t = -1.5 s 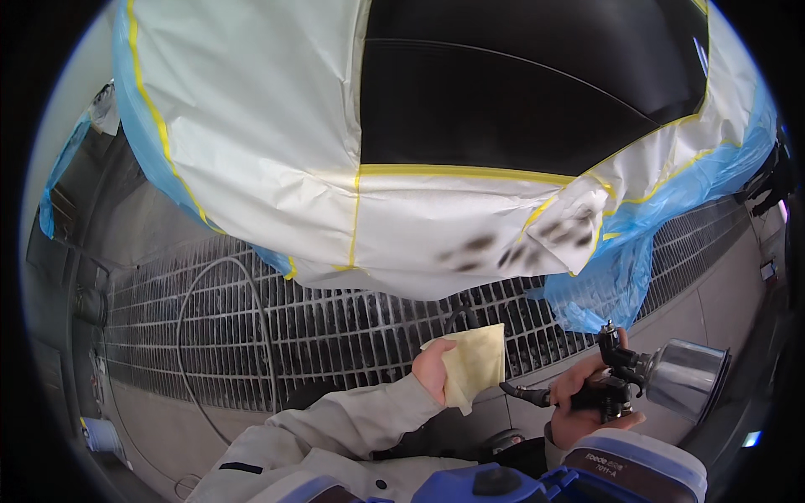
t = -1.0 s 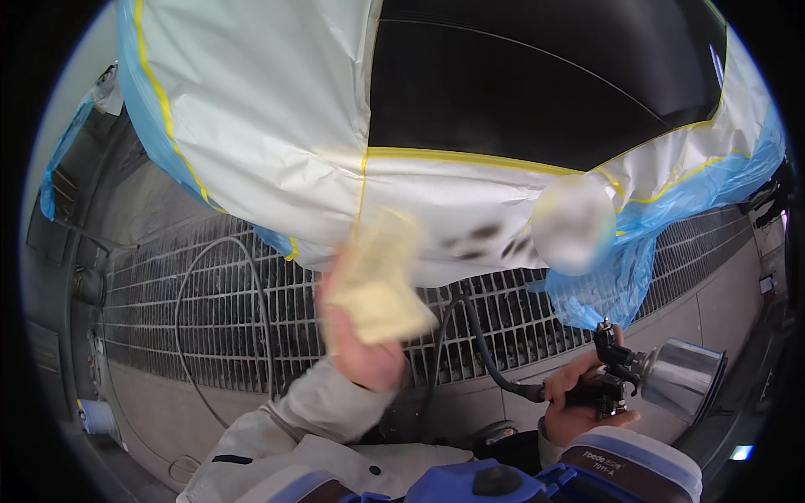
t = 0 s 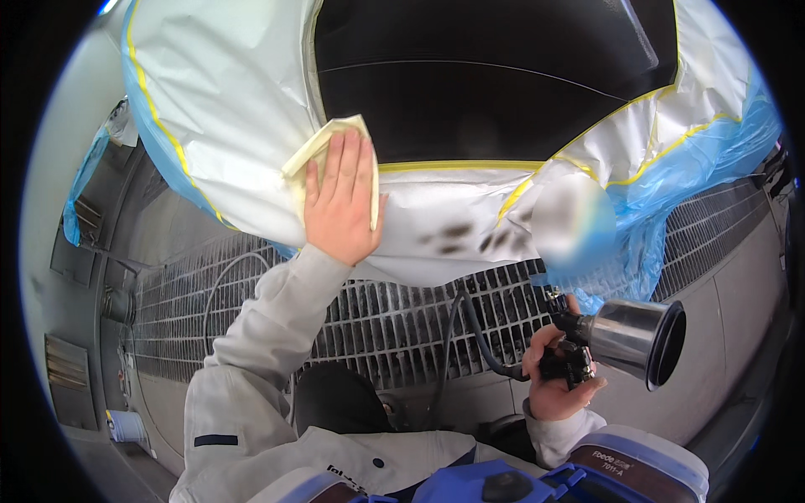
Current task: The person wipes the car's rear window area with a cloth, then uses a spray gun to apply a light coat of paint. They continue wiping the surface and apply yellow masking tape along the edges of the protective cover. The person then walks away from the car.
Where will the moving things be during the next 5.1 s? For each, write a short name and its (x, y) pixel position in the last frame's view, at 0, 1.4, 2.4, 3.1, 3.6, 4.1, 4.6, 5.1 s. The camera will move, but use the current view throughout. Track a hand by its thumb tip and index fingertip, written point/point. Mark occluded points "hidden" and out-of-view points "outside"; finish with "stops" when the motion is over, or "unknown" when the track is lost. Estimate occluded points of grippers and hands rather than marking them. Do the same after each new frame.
pale yellow wiping cloth: (330, 153) (314, 119) (284, 118) (288, 109) (288, 109) (291, 87) (298, 92) (296, 95)
spray gun with metal cup: (601, 340) (582, 324) (577, 312) (570, 313) (565, 313) (567, 317) (560, 311) (569, 311)
left hand: (384, 186)/(373, 128) (372, 154)/(355, 96) (320, 99)/(297, 108) (320, 93)/(291, 104) (315, 93)/(289, 102) (317, 57)/(287, 74) (314, 56)/(292, 75) (314, 56)/(294, 69)
right hand: (616, 381)/(568, 294) (601, 369)/(549, 290) (603, 349)/(549, 283) unknown

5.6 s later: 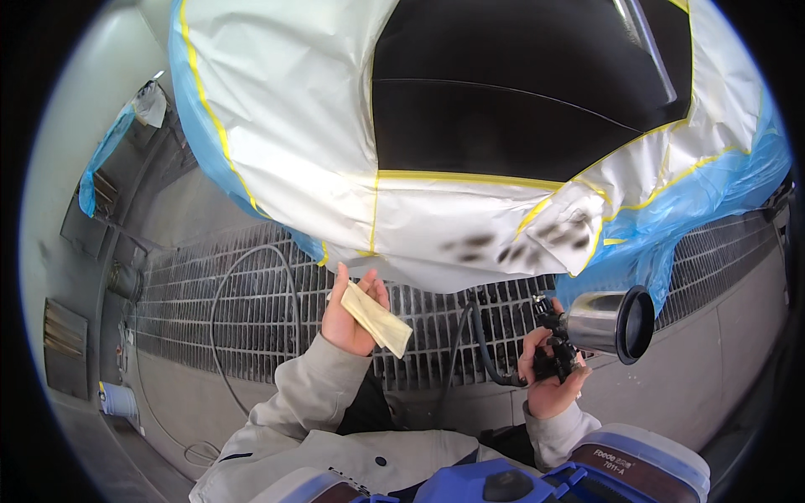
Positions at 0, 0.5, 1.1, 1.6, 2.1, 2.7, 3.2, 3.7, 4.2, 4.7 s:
pale yellow wiping cloth: (376, 319) (391, 317) (396, 89) (393, 98) (387, 153) (481, 228) (457, 221) (349, 116) (347, 115) (317, 121)
spray gun with metal cup: (579, 329) (577, 333) (579, 331) (572, 335) (577, 342) (600, 350) (596, 352) (561, 337) (551, 329) (553, 323)
dark air hose: (483, 352) (476, 355) (469, 353) (470, 356) (464, 352) (468, 368) (464, 362) (467, 348) (479, 343) (480, 344)
white masking paper with yellow tape: (289, 113) (289, 113) (289, 113) (289, 113) (289, 113) (289, 113) (289, 113) (289, 113) (289, 113) (282, 88)
left hand: (335, 263)/(371, 272) (333, 296)/(384, 285) (473, 137)/(436, 78) (465, 132)/(423, 77) (465, 168)/(420, 117) (474, 230)/(468, 227) (460, 206)/(443, 200) (387, 107)/(357, 106) (372, 104)/(348, 102) (351, 111)/(333, 112)
right hand: (596, 360)/(553, 301) (596, 374)/(551, 302) (589, 362)/(553, 300) (584, 372)/(548, 305) (587, 379)/(553, 308) (594, 390)/(569, 317) (590, 394)/(566, 319) (575, 376)/(540, 307) (574, 366)/(530, 303) (579, 363)/(533, 302)

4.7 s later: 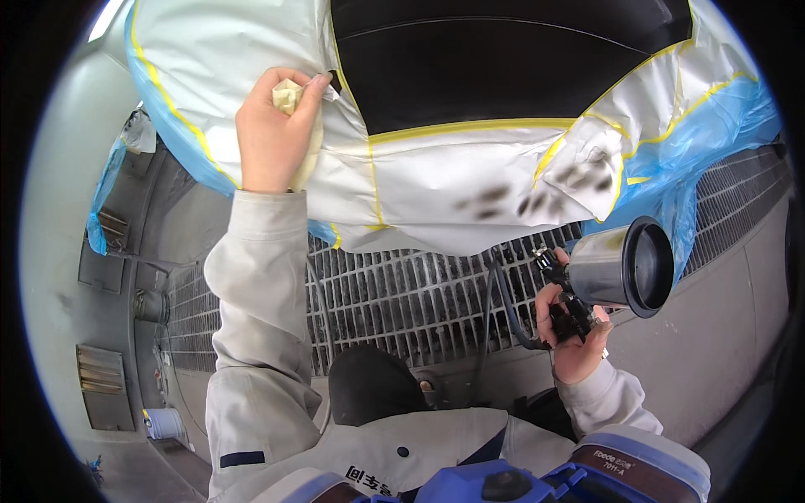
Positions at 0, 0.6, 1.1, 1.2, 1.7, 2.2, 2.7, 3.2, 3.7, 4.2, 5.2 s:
pale yellow wiping cloth: (291, 101) (290, 126) (329, 118) (329, 113) (287, 173) (387, 273) (456, 305) (363, 291) (378, 302) (518, 318) (557, 265)
spray gun with metal cup: (586, 277) (592, 284) (588, 286) (590, 283) (595, 288) (584, 285) (495, 287) (364, 252) (376, 261) (545, 286) (587, 262)
dark air hose: (509, 309) (510, 316) (508, 312) (509, 311) (512, 314) (506, 313) (473, 374) (485, 336) (528, 300) (606, 326) (622, 312)
white masking paper with yellow tape: (239, 75) (243, 86) (239, 91) (240, 89) (264, 123) stops
left hand: (325, 82)/(306, 88) (305, 113)/(310, 107) (360, 104)/(336, 99) (363, 102)/(338, 102) (317, 141)/(304, 149) (382, 227)/(371, 227) (523, 324)/(503, 242) (348, 242)/(329, 205) (358, 248)/(347, 224) (546, 280)/(535, 265) (581, 238)/(566, 235)
right hand: (620, 322)/(561, 256) (622, 333)/(566, 256) (617, 326)/(565, 253) (616, 325)/(565, 254) (620, 333)/(567, 256) (610, 323)/(561, 254) (513, 333)/(505, 279) (500, 324)/(495, 295) (561, 322)/(553, 313) (695, 374)/(684, 373) (610, 416)/(605, 415)

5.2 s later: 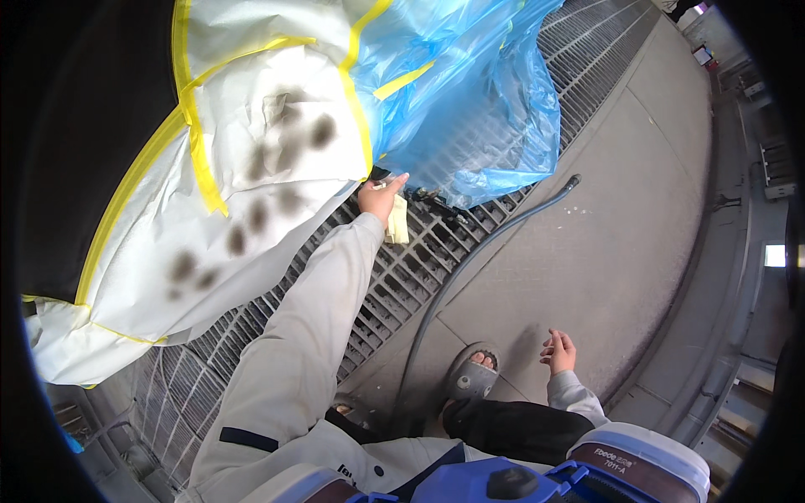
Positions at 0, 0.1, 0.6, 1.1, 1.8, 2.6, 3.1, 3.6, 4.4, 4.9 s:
pale yellow wiping cloth: (396, 219) (396, 217) (395, 220) (391, 271) (116, 390) (86, 410) hidden hidden hidden hidden
left hand: (407, 175)/(391, 180) (408, 176)/(392, 178) (407, 178)/(391, 173) (399, 222)/(390, 215) (112, 367)/(102, 363) (83, 391)/(76, 391) (72, 285)/(71, 283) (63, 286)/(62, 286) unknown
right hand: (555, 331)/(549, 331) (555, 332)/(549, 332) (552, 332)/(546, 332) (555, 314)/(546, 316) (109, 281)/(113, 264) (96, 275)/(105, 267) (95, 283)/(103, 278) (91, 300)/(94, 289) (36, 292)/(44, 273) unknown

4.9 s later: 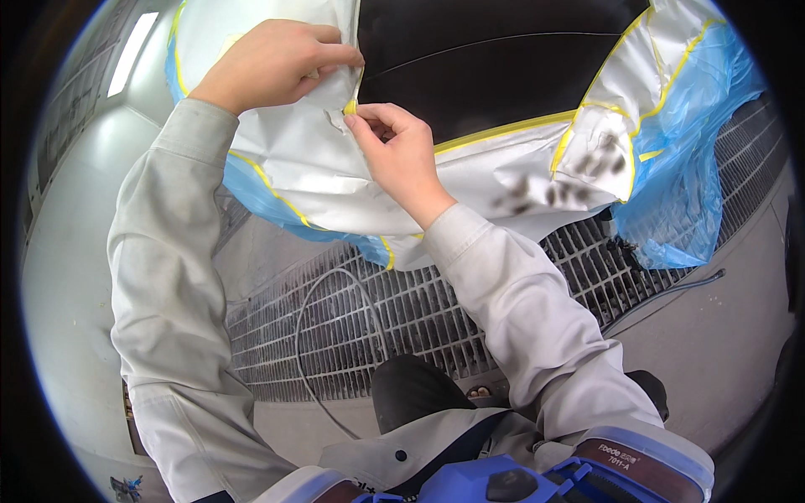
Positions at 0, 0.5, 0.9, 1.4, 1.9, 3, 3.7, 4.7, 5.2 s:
pale yellow wiping cloth: (231, 45) (292, 87) (268, 66) (237, 41) (233, 60) (246, 117) (264, 155) (277, 172) (283, 178)
white masking paper with yellow tape: (283, 116) (281, 106) (284, 113) (287, 118) (289, 124) (276, 87) (275, 109) (285, 118) (286, 124)
left hand: (321, 65)/(351, 61) (324, 61)/(336, 54) (329, 65)/(331, 54) (302, 74)/(324, 61) (312, 87)/(315, 72) (322, 117)/(361, 94) (336, 143)/(373, 114) (348, 152)/(379, 120) (352, 162)/(388, 130)
right hand: (346, 120)/(348, 117) (343, 129)/(342, 122) (359, 104)/(359, 113) (358, 119)/(363, 124) (365, 115)/(372, 120) (361, 121)/(376, 132) (379, 158)/(386, 153) (392, 152)/(407, 151) (395, 147)/(404, 151)

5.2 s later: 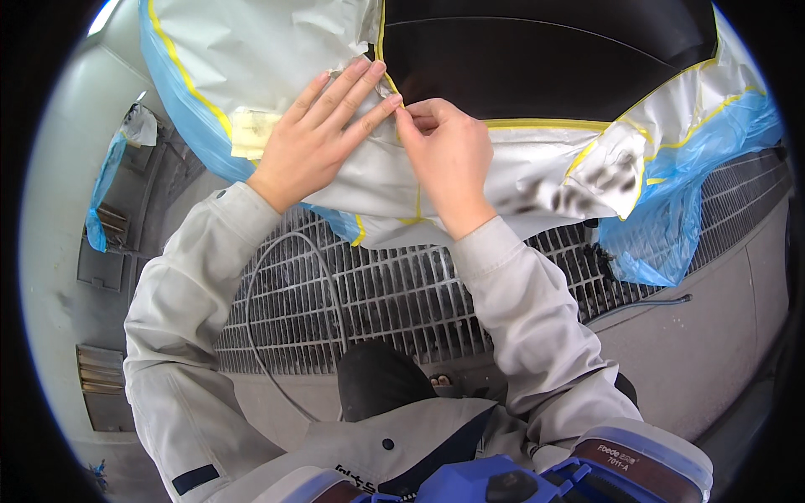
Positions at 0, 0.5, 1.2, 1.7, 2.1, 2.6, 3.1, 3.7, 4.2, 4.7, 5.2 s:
pale yellow wiping cloth: (253, 133) (256, 135) (257, 136) (219, 126) (230, 74) (218, 35) (228, 25) (233, 56) (260, 101) (477, 275) (546, 298)
white masking paper with yellow tape: (270, 63) (273, 66) (276, 68) (283, 48) (285, 21) outside outside (281, 6) (274, 18) (304, 93) (304, 93)
left hand: (343, 123)/(397, 91) (344, 121)/(397, 89) (347, 123)/(394, 90) (319, 106)/(360, 72) (342, 83)/(358, 62) (329, 55)/(355, 47) (349, 63)/(344, 54) (358, 60)/(366, 49) (370, 57)/(376, 29) (467, 230)/(459, 208) (515, 297)/(525, 287)
right hand: (399, 113)/(408, 119) (406, 114)/(413, 115) (416, 128)/(420, 135) (418, 129)/(438, 132) (383, 104)/(389, 85) (382, 77)/(381, 80) (367, 75)/(369, 60) (375, 68)/(388, 66) (412, 53)/(395, 2) (471, 278)/(464, 250) (570, 262)/(548, 258)

